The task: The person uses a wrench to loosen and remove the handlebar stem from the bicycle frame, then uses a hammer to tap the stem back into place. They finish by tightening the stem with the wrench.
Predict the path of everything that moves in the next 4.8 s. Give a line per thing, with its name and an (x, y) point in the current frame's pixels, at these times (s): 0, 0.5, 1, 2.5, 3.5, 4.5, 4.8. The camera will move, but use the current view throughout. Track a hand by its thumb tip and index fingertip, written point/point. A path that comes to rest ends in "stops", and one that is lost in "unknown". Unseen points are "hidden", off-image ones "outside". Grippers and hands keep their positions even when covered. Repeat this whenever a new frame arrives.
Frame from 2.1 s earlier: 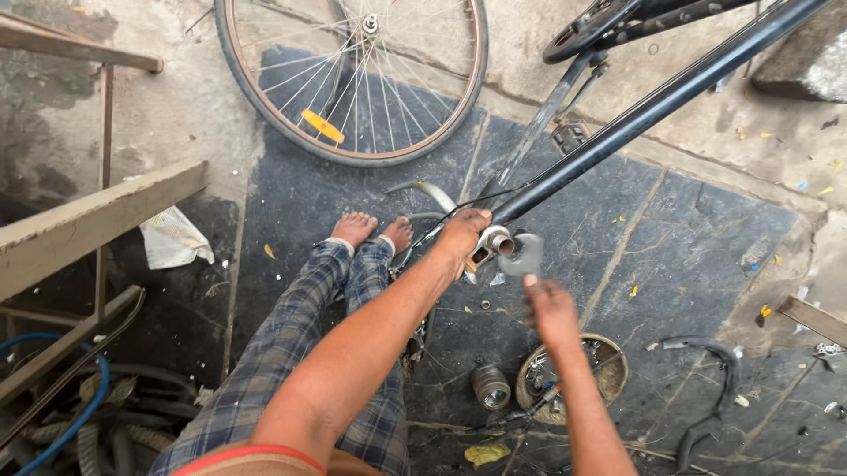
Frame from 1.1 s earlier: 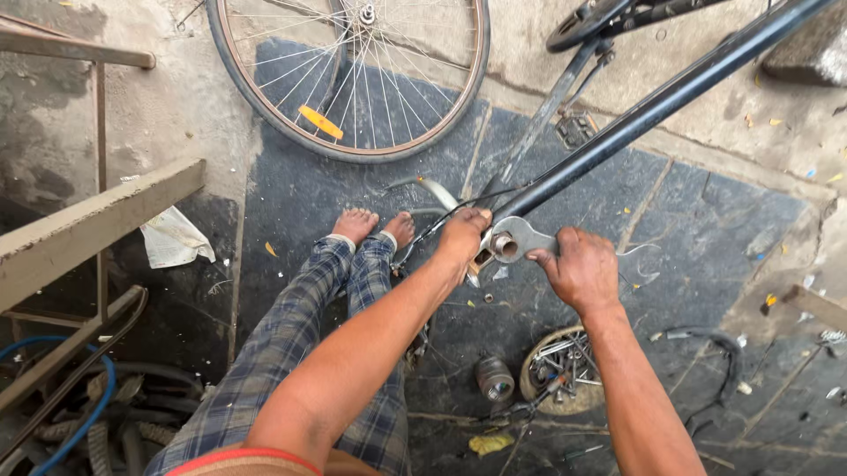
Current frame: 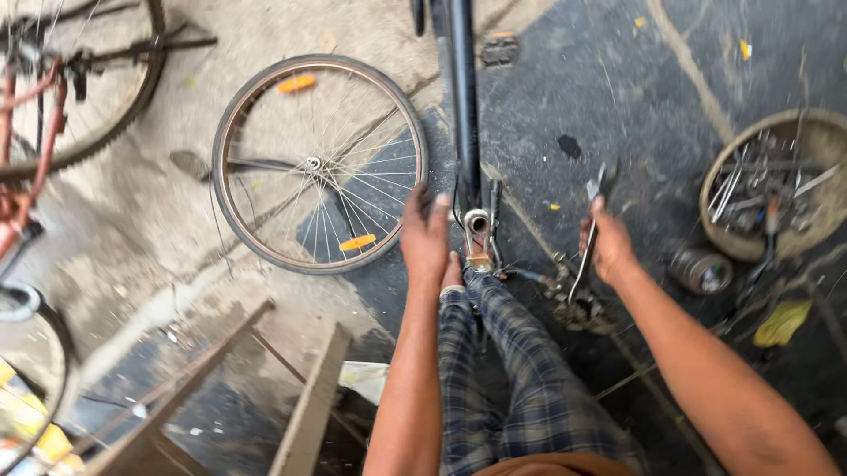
flat steel open-ended wrench: (589, 238) (558, 272) (560, 173) stops
bicycle handlebar with stem and bell: (510, 271) (510, 271) (494, 254) (597, 324) (503, 247) (512, 309) (544, 263)
left hand: (448, 202)/(423, 186) (466, 203)/(428, 161) (428, 218)/(396, 171) (442, 202)/(423, 194) (360, 230)/(320, 188) (495, 248)/(498, 257) (453, 220)/(443, 224)
right hand: (592, 199)/(583, 223) (544, 275)/(556, 268) (476, 256)/(498, 250) (561, 360)/(567, 348) (671, 125)/(633, 173) (604, 159)/(602, 188) (639, 107)/(634, 140)

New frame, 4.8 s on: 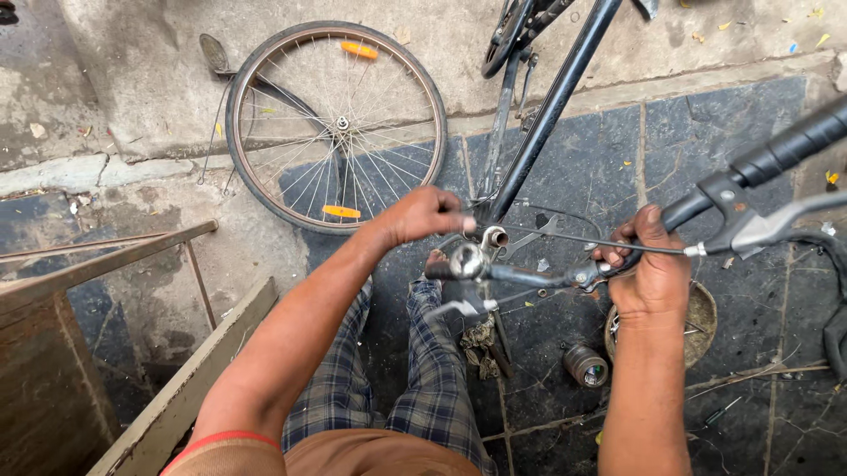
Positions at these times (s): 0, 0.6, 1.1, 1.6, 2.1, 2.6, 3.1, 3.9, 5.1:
bicycle handlebar with stem and bell: (586, 275) (567, 283) (570, 314) (626, 336) (663, 246) (649, 238) (601, 257) (567, 281) (561, 281)
left hand: (469, 228)/(450, 230) (439, 239)/(443, 224) (450, 229)/(457, 218) (470, 234)/(483, 225) (501, 248)/(500, 203) (538, 179)/(550, 123) (544, 215)/(551, 144) (490, 231)/(516, 160) (476, 229)/(496, 158)
right hand: (657, 210)/(638, 232) (635, 257)/(629, 272) (642, 325)/(632, 330) (733, 385)/(708, 380) (832, 317)/(759, 297) (818, 274)/(743, 272) (735, 301)/(668, 287) (554, 307)/(569, 290) (800, 342)/(822, 342)

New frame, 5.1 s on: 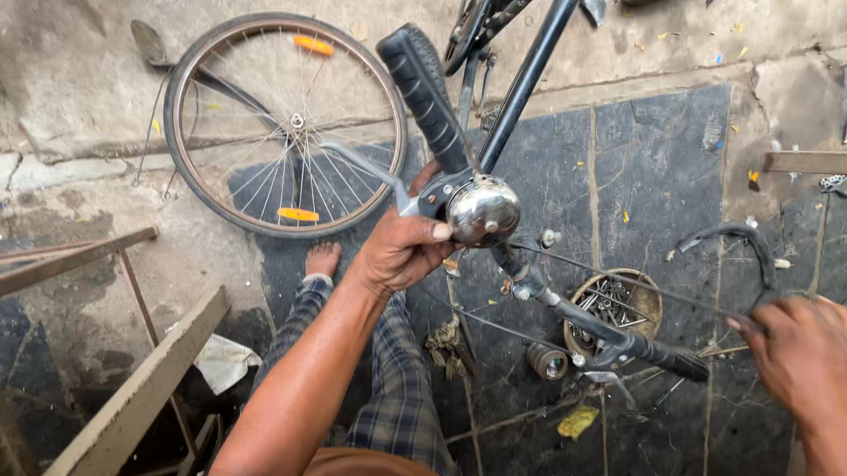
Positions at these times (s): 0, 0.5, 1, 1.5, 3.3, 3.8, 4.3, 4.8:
bicycle handlebar with stem and bell: (527, 280) (518, 275) (505, 305) (494, 302) hidden hidden hidden (458, 371)
left hand: (441, 231)/(459, 157) (417, 230)/(428, 150) (422, 254)/(442, 182) (398, 256)/(416, 193) (456, 197)/(456, 184) (449, 216)/(450, 212) (454, 220)/(459, 220) (446, 245)/(449, 242)
right hand: (737, 327)/(755, 326) (775, 173)/(763, 156) (474, 179)/(455, 172) (536, 264)/(529, 258) unknown

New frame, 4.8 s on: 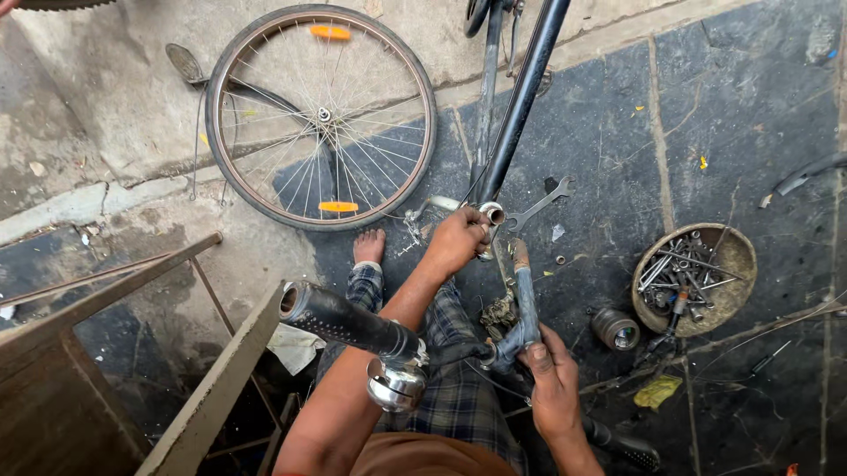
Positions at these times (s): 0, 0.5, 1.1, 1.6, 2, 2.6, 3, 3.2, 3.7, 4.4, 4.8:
bicycle handlebar with stem and bell: (503, 354) (518, 329) (527, 323) (563, 286) (560, 256) (561, 255) (550, 228) (545, 235) (561, 217) (579, 237) (561, 256)
left hand: (482, 223)/(486, 219) (505, 237)/(508, 239) (505, 225)/(502, 215) (397, 181)/(436, 163) (358, 125)/(404, 78) (362, 216)/(397, 170) (398, 65)/(448, 60) (381, 142)/(422, 130) (435, 34)/(475, 46) (474, 76)/(497, 75) (413, 166)/(431, 159)
right hand: (539, 344)/(527, 321) (551, 317)/(539, 296) (558, 294)/(551, 283) (596, 217)/(572, 251) (598, 186)/(575, 212) (584, 185)/(593, 200) (565, 183)/(568, 180) (560, 187)/(567, 180) (578, 180)/(585, 180) (604, 202)/(611, 203) (572, 217)/(581, 208)

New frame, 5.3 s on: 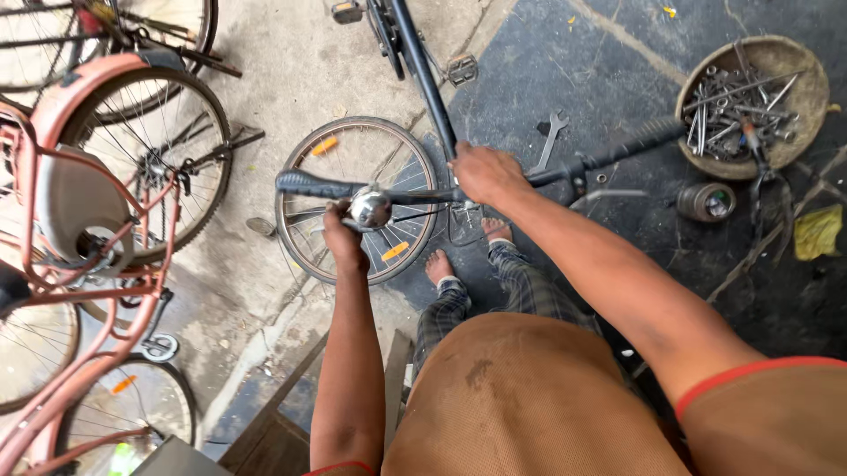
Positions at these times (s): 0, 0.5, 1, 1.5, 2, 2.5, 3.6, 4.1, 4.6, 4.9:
bicycle handlebar with stem and bell: (463, 194) (453, 192) (460, 191) (446, 214) (464, 202) (487, 173) (462, 188) (373, 221) (279, 223) (261, 214)
left hand: (330, 203)/(349, 196) (323, 211)/(342, 209) (287, 221)/(260, 250) (315, 191)/(291, 185) (334, 250)/(321, 261) (353, 153)/(340, 170) (304, 208)/(302, 214) (233, 224)/(236, 240) (472, 185)/(468, 190) (461, 196)/(458, 203)
right hand: (452, 164)/(469, 156) (486, 166)/(516, 152) (505, 153)/(533, 147) (494, 173)/(509, 168) (486, 133)/(508, 127) (548, 121)/(564, 113) (501, 126)/(523, 124) (591, 274)/(603, 265) (566, 264)/(583, 269) (540, 240)/(539, 251)

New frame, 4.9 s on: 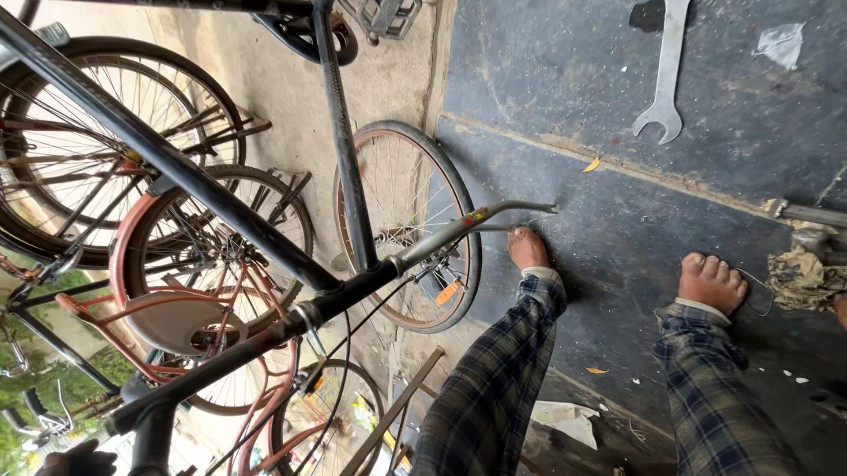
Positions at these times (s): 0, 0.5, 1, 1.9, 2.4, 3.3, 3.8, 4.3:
bicycle handlebar with stem and bell: (148, 416) (161, 408) (377, 290) (247, 311) (244, 326) (263, 287) (273, 279) (274, 280)
hammer with wooden handle: (827, 264) outside outside hidden hidden outside outside (411, 11)
left hand: (502, 212)/(510, 215) (507, 211)/(511, 215) (201, 350)/(218, 360) (154, 277)/(164, 269) (140, 280)/(157, 273) (156, 259)/(175, 256) (165, 256)/(182, 252) (164, 259)/(180, 252)
right hand: (707, 234)/(706, 256) (782, 301)/outside (830, 400)/outside outside outside (231, 264)/(238, 157) (299, 252)/(313, 189) (334, 253)/(337, 192)

